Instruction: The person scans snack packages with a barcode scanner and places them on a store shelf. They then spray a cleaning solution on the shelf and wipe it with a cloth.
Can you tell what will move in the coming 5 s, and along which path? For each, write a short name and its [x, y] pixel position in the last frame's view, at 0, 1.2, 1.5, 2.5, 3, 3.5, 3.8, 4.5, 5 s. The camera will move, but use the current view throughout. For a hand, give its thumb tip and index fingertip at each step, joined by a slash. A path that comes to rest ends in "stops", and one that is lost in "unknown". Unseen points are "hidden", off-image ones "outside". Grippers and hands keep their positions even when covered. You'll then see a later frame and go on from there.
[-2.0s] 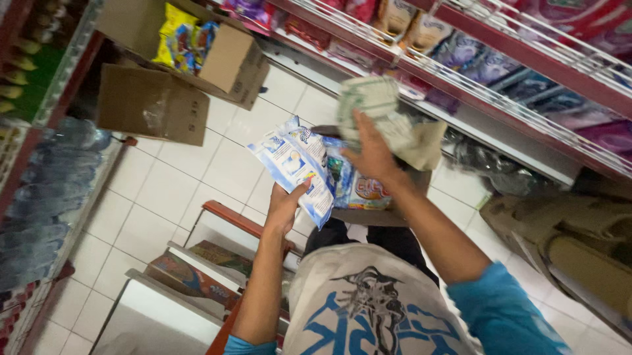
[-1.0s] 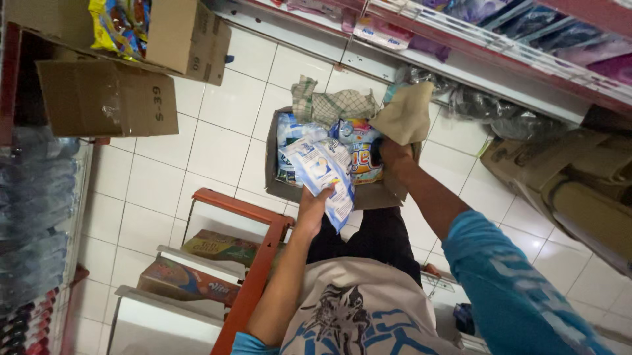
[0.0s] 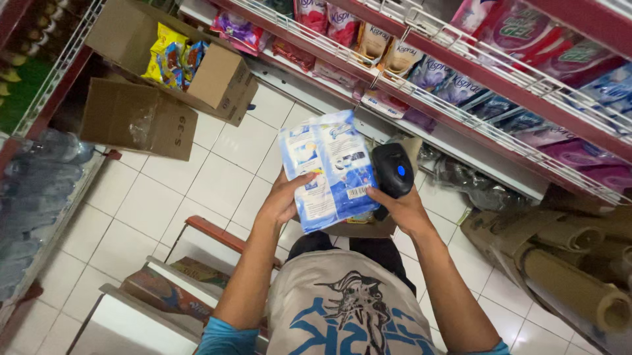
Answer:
black barcode scanner: [393, 171] [377, 200] [377, 200] [343, 192] [317, 192] stops
blue and white detergent bag: [328, 170] [296, 162] [294, 161] [274, 175] [324, 152] [430, 182] [521, 181] outside outside
left hand: [312, 178]/[309, 159] [308, 186]/[298, 167] [307, 186]/[296, 167] [289, 194]/[275, 177] [336, 197]/[320, 162] [396, 183]/[390, 138] [466, 192]/[460, 149] outside outside
right hand: [368, 192]/[375, 171] [368, 220]/[369, 213] [370, 219]/[372, 212] [339, 202]/[348, 203] [322, 206]/[339, 166] [469, 198]/[449, 187] [564, 215]/[542, 193] outside outside

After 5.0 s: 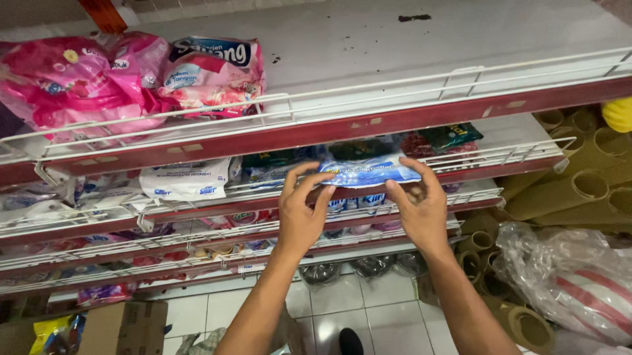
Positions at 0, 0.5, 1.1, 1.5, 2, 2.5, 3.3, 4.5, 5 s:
blue and white detergent bag: [365, 166] [352, 158] hidden hidden hidden hidden hidden hidden hidden
left hand: [332, 188]/[332, 177] [329, 175]/[328, 166] [277, 295]/[274, 289] outside outside outside outside outside outside
right hand: [388, 185]/[400, 160] [382, 167]/[389, 158] [285, 294]/[282, 287] outside outside outside outside outside outside

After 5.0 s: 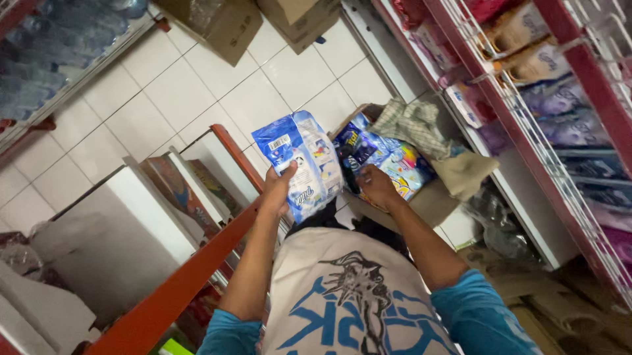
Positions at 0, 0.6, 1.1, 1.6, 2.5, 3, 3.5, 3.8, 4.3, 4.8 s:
green checkered cloth: [413, 125] [413, 125] [413, 125] [413, 125] [413, 125] [413, 125] [395, 116] [407, 113] [402, 127] [400, 148]
black barcode scanner: [351, 173] [351, 180] [362, 194] [398, 177] [379, 183] [371, 158] hidden hidden hidden hidden
blue and white detergent bag: [299, 165] [307, 173] [319, 170] [339, 158] [346, 147] [309, 137] [328, 146] [325, 145] [349, 160] [347, 139]
left hand: [295, 163]/[296, 160] [302, 174]/[302, 168] [308, 165]/[314, 162] [323, 145]/[332, 141] [329, 136]/[348, 137] [293, 123]/[305, 125] [324, 137]/[330, 136] [311, 128]/[327, 132] [345, 131]/[365, 137] [326, 122]/[353, 128]
right hand: [358, 180]/[364, 174] [348, 187]/[353, 177] [357, 186]/[356, 188] [376, 204]/[385, 186] [358, 194]/[363, 192] [365, 171]/[369, 173] [377, 136]/[380, 125] [392, 133]/[392, 125] [373, 148]/[403, 117] [374, 179]/[387, 149]

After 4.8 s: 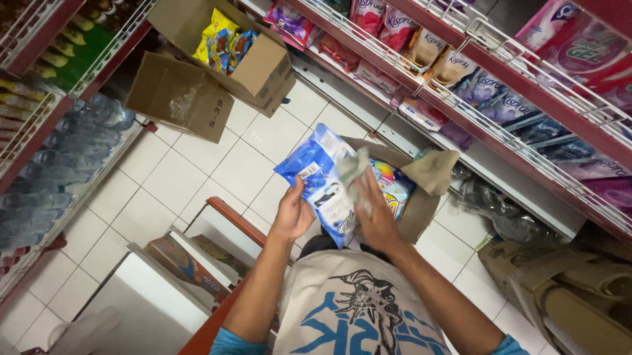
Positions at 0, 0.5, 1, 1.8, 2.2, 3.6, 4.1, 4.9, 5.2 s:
green checkered cloth: [354, 176] [347, 179] [396, 172] [339, 156] [362, 201] hidden hidden [451, 192] [451, 192]
blue and white detergent bag: [322, 182] [309, 155] [340, 169] [326, 161] [297, 171] [368, 152] [442, 201] [599, 175] outside
left hand: [297, 177]/[321, 172] [281, 167]/[307, 153] [311, 153]/[313, 148] [315, 176]/[340, 168] [261, 172]/[288, 158] [333, 152]/[360, 139] [396, 137]/[436, 164] [570, 156]/[579, 138] outside
right hand: [355, 206]/[354, 177] [348, 208]/[345, 186] [372, 181]/[374, 164] [330, 189]/[331, 157] [365, 196]/[367, 184] [402, 189]/[395, 183] [485, 223]/[491, 199] [572, 224]/[588, 200] outside

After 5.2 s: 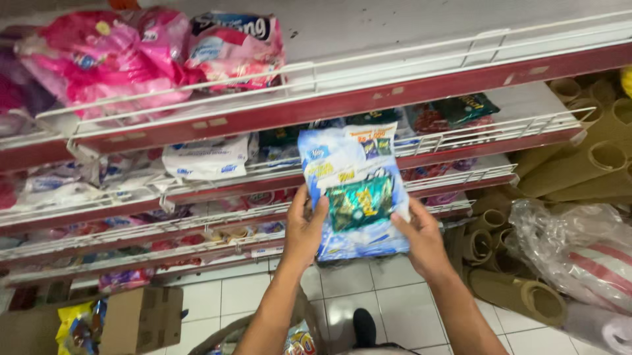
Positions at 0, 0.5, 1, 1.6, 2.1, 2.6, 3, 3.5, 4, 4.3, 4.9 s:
black barcode scanner: hidden hidden hidden hidden hidden hidden hidden outside outside outside [277, 354]
blue and white detergent bag: [355, 191] [399, 167] [406, 145] [407, 135] [403, 118] [398, 120] [385, 130] hidden hidden hidden hidden
left hand: [327, 199]/[323, 181] [375, 192]/[364, 161] [387, 177]/[381, 155] [386, 163]/[390, 150] [387, 138]/[384, 138] [381, 137]/[376, 133] [373, 154]/[371, 135] [293, 304]/[292, 298] outside outside outside/[236, 346]
right hand: [393, 215]/[391, 194] [438, 161]/[435, 143] [429, 169]/[440, 143] [418, 159]/[431, 133] [425, 137]/[431, 132] [416, 137]/[423, 127] [399, 154]/[409, 133] [308, 287]/[305, 287] [299, 352]/[300, 347] outside outside/[269, 354]

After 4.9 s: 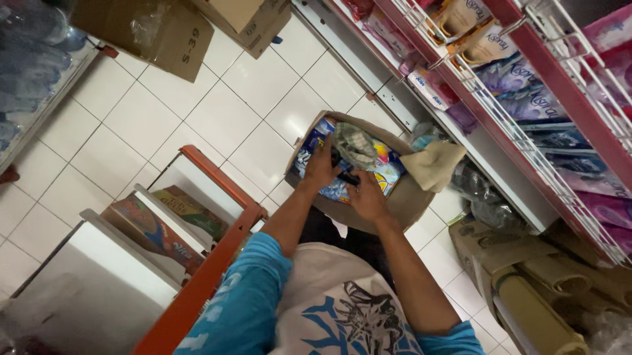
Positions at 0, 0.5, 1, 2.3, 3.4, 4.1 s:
green checkered cloth: [355, 146] [381, 159] [372, 191] stops
black barcode scanner: [343, 170] [365, 187] [365, 185] [409, 168] [400, 197] [387, 173]
blue and white detergent bag: [314, 150] [314, 150] [323, 160] [355, 184] [340, 151] [301, 156]
left hand: [340, 169]/[327, 134] [365, 169]/[365, 156] [327, 157]/[330, 149] [333, 169]/[339, 158] [311, 145]/[316, 131] [281, 152]/[286, 141]
right hand: [349, 187]/[355, 173] [360, 203]/[375, 184] [359, 200]/[359, 199] [389, 189]/[395, 171] [386, 223]/[393, 212] [375, 186]/[376, 183]

